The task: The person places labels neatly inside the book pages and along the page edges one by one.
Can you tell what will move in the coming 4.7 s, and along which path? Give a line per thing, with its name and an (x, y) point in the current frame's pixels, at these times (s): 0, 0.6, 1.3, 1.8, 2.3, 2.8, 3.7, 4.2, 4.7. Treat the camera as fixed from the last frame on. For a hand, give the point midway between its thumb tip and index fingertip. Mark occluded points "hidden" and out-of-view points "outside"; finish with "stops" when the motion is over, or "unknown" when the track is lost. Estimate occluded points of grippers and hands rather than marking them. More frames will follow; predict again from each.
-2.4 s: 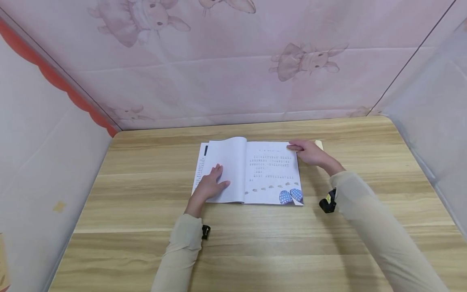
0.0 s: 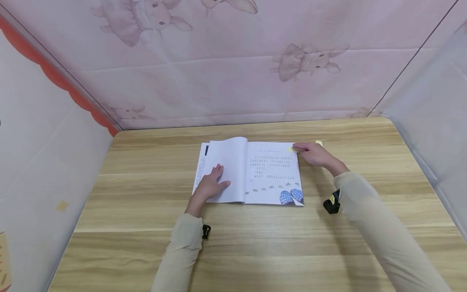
right hand: (294, 149) (288, 150) (289, 153) (291, 153) (296, 149) (291, 150) (308, 143) (317, 145) (320, 150)

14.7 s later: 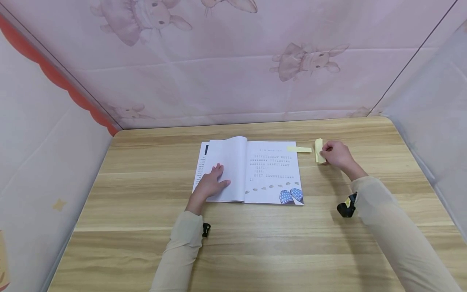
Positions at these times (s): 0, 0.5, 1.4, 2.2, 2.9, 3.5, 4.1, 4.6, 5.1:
yellow sticky label strip: (319, 150) (319, 151) (321, 150) (320, 150) (315, 152) (312, 155) (306, 157) (305, 161) (303, 164)
right hand: (318, 153) (318, 154) (319, 152) (318, 151) (313, 152) (308, 154) (302, 156) (300, 159) (298, 162)

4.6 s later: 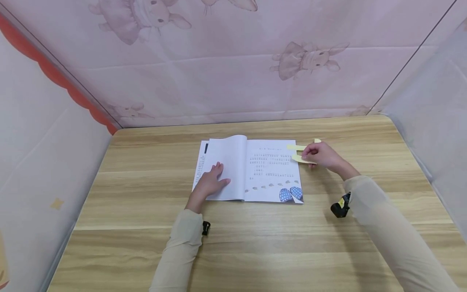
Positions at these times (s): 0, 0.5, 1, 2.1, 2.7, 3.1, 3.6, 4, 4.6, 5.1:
yellow sticky label strip: (304, 160) (302, 163) (301, 164) (300, 166) (301, 168) stops
right hand: (299, 158) (298, 161) (297, 161) (294, 164) (294, 166) (294, 166) (294, 167) (296, 166) (299, 152) (292, 163)

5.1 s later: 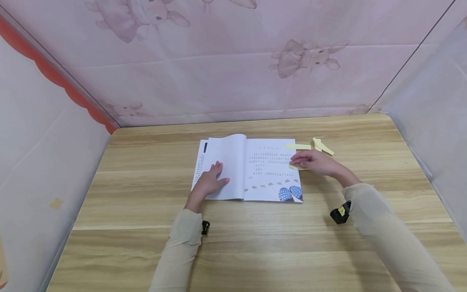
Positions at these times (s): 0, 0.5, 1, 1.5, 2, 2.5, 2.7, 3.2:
right hand: (292, 162) (292, 165) (298, 164) (292, 165) (292, 169) (299, 169) (301, 167) unknown

